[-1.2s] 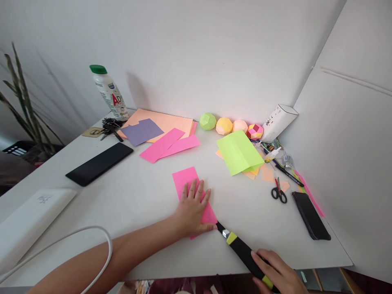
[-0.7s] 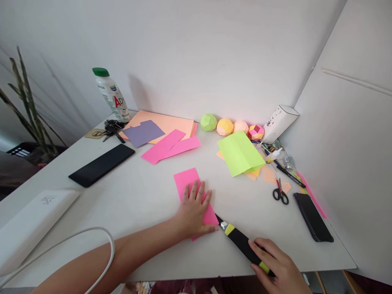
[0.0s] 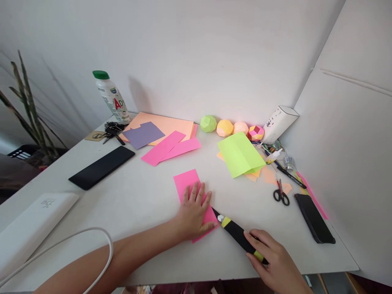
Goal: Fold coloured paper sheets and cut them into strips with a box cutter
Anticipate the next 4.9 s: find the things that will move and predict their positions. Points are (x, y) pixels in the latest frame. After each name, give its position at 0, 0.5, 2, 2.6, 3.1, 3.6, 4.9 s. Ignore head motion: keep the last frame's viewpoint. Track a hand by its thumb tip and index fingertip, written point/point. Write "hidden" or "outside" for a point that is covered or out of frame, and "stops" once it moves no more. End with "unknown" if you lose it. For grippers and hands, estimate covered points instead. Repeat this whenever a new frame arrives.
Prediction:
black and yellow box cutter: (237, 234) (235, 230) (227, 212) (224, 207) (223, 202) (220, 195) (225, 195)
left hand: (217, 223)/(211, 193) (211, 215)/(203, 182) unknown
right hand: (252, 250)/(242, 232) (250, 247)/(240, 230) (241, 226)/(232, 212) (237, 219)/(229, 207) (235, 214)/(227, 201) (232, 207)/(225, 196) (234, 203)/(229, 192)

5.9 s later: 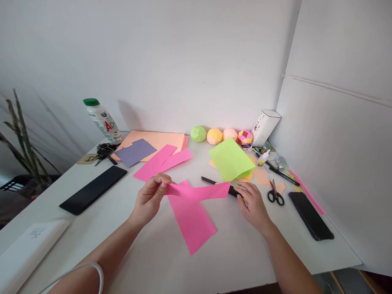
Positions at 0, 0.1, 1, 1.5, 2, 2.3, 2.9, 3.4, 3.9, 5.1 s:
wide pink paper strip: (197, 193) (201, 197) (209, 208) (209, 207) (170, 163) (149, 160) stops
left hand: (165, 184)/(168, 185) (168, 188)/(171, 190) (176, 191)/(175, 193) (179, 190)/(179, 188) (147, 171)/(145, 171) (136, 173)/(134, 168) (175, 192)/(179, 184) (192, 207)/(200, 193) (193, 209)/(203, 200) (195, 208)/(195, 195)
right hand: (239, 196)/(232, 189) (238, 199)/(231, 186) (244, 204)/(244, 212) (245, 197)/(249, 212) (245, 194)/(238, 198) (241, 195)/(235, 198) (227, 204)/(225, 210) (220, 215)/(212, 210) (215, 220)/(204, 215) (198, 204)/(195, 200)

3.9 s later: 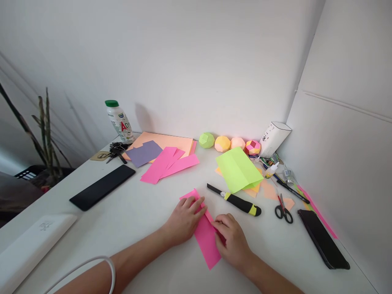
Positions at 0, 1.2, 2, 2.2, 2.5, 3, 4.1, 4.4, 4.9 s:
black and yellow box cutter: (235, 201) (235, 201) (235, 201) (235, 201) (235, 201) (235, 201) (248, 263) (245, 271) (242, 272)
pink paper sheet: (205, 229) (201, 232) (203, 231) (204, 231) (205, 232) (203, 233) (192, 218) stops
left hand: (196, 217)/(207, 208) (198, 216)/(199, 202) (200, 218)/(196, 206) (199, 218)/(195, 207) (200, 217)/(195, 208) (200, 215)/(197, 205) (204, 216)/(205, 209) (206, 222)/(204, 216) (212, 228)/(210, 205)
right hand: (219, 232)/(208, 225) (202, 212)/(199, 207) (233, 271)/(232, 269) (237, 280)/(238, 281) (238, 277)/(241, 281) (244, 235)/(239, 229) (266, 286)/(257, 262) outside/(254, 272) outside/(249, 274)

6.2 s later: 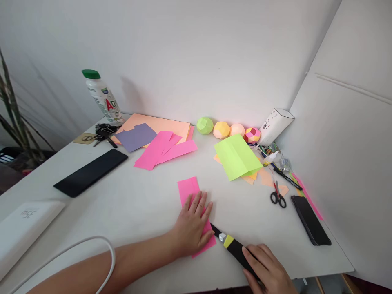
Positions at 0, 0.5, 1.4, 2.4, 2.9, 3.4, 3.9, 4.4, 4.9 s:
black and yellow box cutter: (235, 248) (230, 237) (230, 229) (228, 221) (226, 228) (226, 226) (222, 214) (219, 206) (215, 195)
pink paper sheet: (196, 215) (196, 215) (200, 216) (201, 216) (202, 232) (202, 233) (202, 235) (202, 233) (202, 231)
left hand: (214, 231)/(213, 203) (215, 231)/(210, 202) (206, 213)/(200, 190) (210, 210)/(202, 186) (212, 223)/(205, 195) (210, 216)/(201, 189) (210, 216)/(201, 188) unknown
right hand: (249, 266)/(239, 249) (244, 253)/(234, 238) (242, 244)/(233, 230) (238, 230)/(229, 219) (238, 241)/(228, 228) (238, 240)/(229, 226) (234, 226)/(225, 214) (230, 215)/(222, 205) (227, 207)/(219, 198)

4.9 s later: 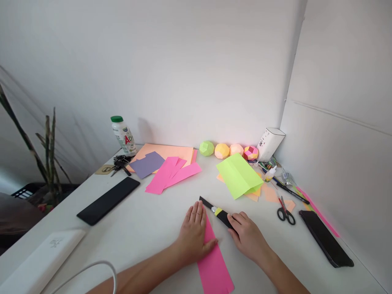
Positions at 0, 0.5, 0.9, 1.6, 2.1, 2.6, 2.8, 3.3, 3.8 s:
black and yellow box cutter: (220, 215) (227, 203) stops
pink paper sheet: (211, 256) (209, 247) (213, 248) (211, 247) (217, 244) (221, 247) (219, 247) (181, 180) (164, 179)
thin pink paper strip: hidden (210, 224) (227, 231) (270, 201) (282, 197) (280, 201) stops
left hand: (217, 239)/(206, 209) (200, 220)/(197, 207) (198, 222)/(195, 214) (193, 227)/(205, 212) (192, 228)/(195, 223) (201, 251)/(207, 230) (203, 255)/(204, 237) (174, 188)/(175, 187) (161, 185)/(161, 182)
right hand: (233, 226)/(224, 217) (211, 239)/(207, 222) (230, 215)/(224, 213) (281, 193)/(284, 188) (262, 193)/(261, 187) (252, 196)/(251, 184) (248, 197)/(248, 186) (247, 198)/(246, 187) (245, 200)/(244, 188)

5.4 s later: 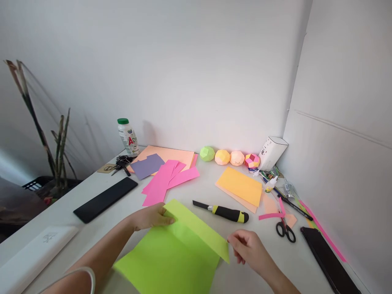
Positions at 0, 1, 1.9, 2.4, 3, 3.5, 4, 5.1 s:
black and yellow box cutter: (222, 212) (222, 212) (222, 212) (222, 212) (222, 212) (222, 212) (235, 236) (252, 293)
lime green paper sheet: (175, 253) (173, 261) (164, 261) (163, 260) (165, 264) (163, 263) (163, 261) (161, 264)
left hand: (177, 221)/(168, 224) (170, 255)/(180, 230) (183, 234)/(173, 238) (192, 243)/(196, 220) (200, 246)/(198, 215) (198, 235)/(196, 210) (199, 236)/(201, 224) (206, 251)/(206, 229)
right hand: (227, 234)/(229, 248) (208, 278)/(203, 253) (205, 284)/(197, 264) (202, 289)/(193, 265) (212, 279)/(208, 284) (228, 235)/(222, 230) (250, 251)/(241, 238) outside

